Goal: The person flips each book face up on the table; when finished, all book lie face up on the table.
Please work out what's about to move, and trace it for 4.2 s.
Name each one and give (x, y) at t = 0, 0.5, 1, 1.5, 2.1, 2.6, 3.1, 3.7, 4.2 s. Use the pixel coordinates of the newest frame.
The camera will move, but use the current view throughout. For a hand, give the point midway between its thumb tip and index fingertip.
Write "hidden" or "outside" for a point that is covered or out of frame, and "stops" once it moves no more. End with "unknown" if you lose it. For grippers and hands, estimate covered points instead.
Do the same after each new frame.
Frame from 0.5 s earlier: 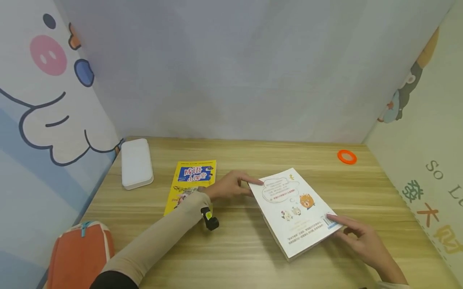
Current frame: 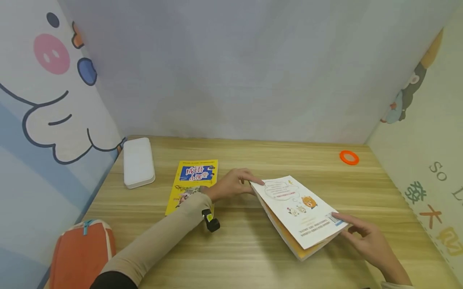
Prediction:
white book with orange cat cover: (299, 213) (300, 208) (302, 205) (305, 196) (304, 195) (300, 200) (299, 205) (301, 208) (303, 206)
left hand: (257, 187) (256, 183) (258, 185) (260, 179) (260, 179) (263, 169) (263, 183) stops
right hand: (326, 219) (327, 216) (330, 214) (332, 212) (334, 215) (333, 205) (330, 213) stops

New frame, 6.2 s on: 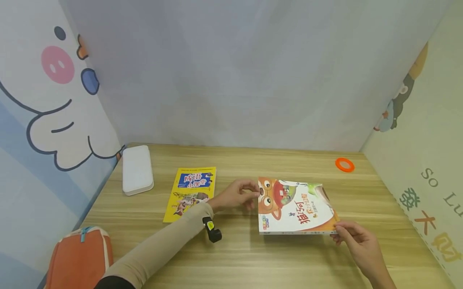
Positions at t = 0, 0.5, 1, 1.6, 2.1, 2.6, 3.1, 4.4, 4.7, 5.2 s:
white book with orange cat cover: (297, 207) (298, 198) (295, 197) (297, 201) (300, 209) (297, 222) (291, 208) (279, 201) (277, 200) (273, 203)
left hand: (255, 192) (261, 190) (265, 201) (266, 204) (267, 210) (265, 211) (253, 180) (245, 169) (245, 170) (245, 174)
right hand: (326, 222) (326, 220) (320, 224) (323, 215) (325, 205) (325, 204) (321, 211) (302, 221) (296, 222) (290, 222)

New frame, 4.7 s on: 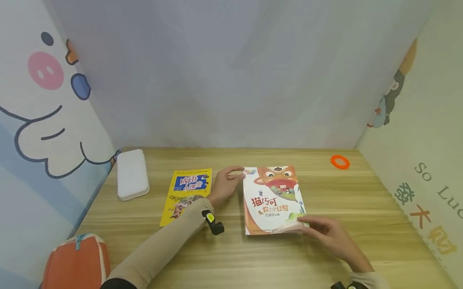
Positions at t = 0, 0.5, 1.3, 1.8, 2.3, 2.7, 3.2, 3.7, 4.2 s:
left hand: (241, 170) (241, 174) (247, 203) (246, 208) stops
right hand: (294, 221) (288, 221) (284, 223) (284, 221) (285, 218) stops

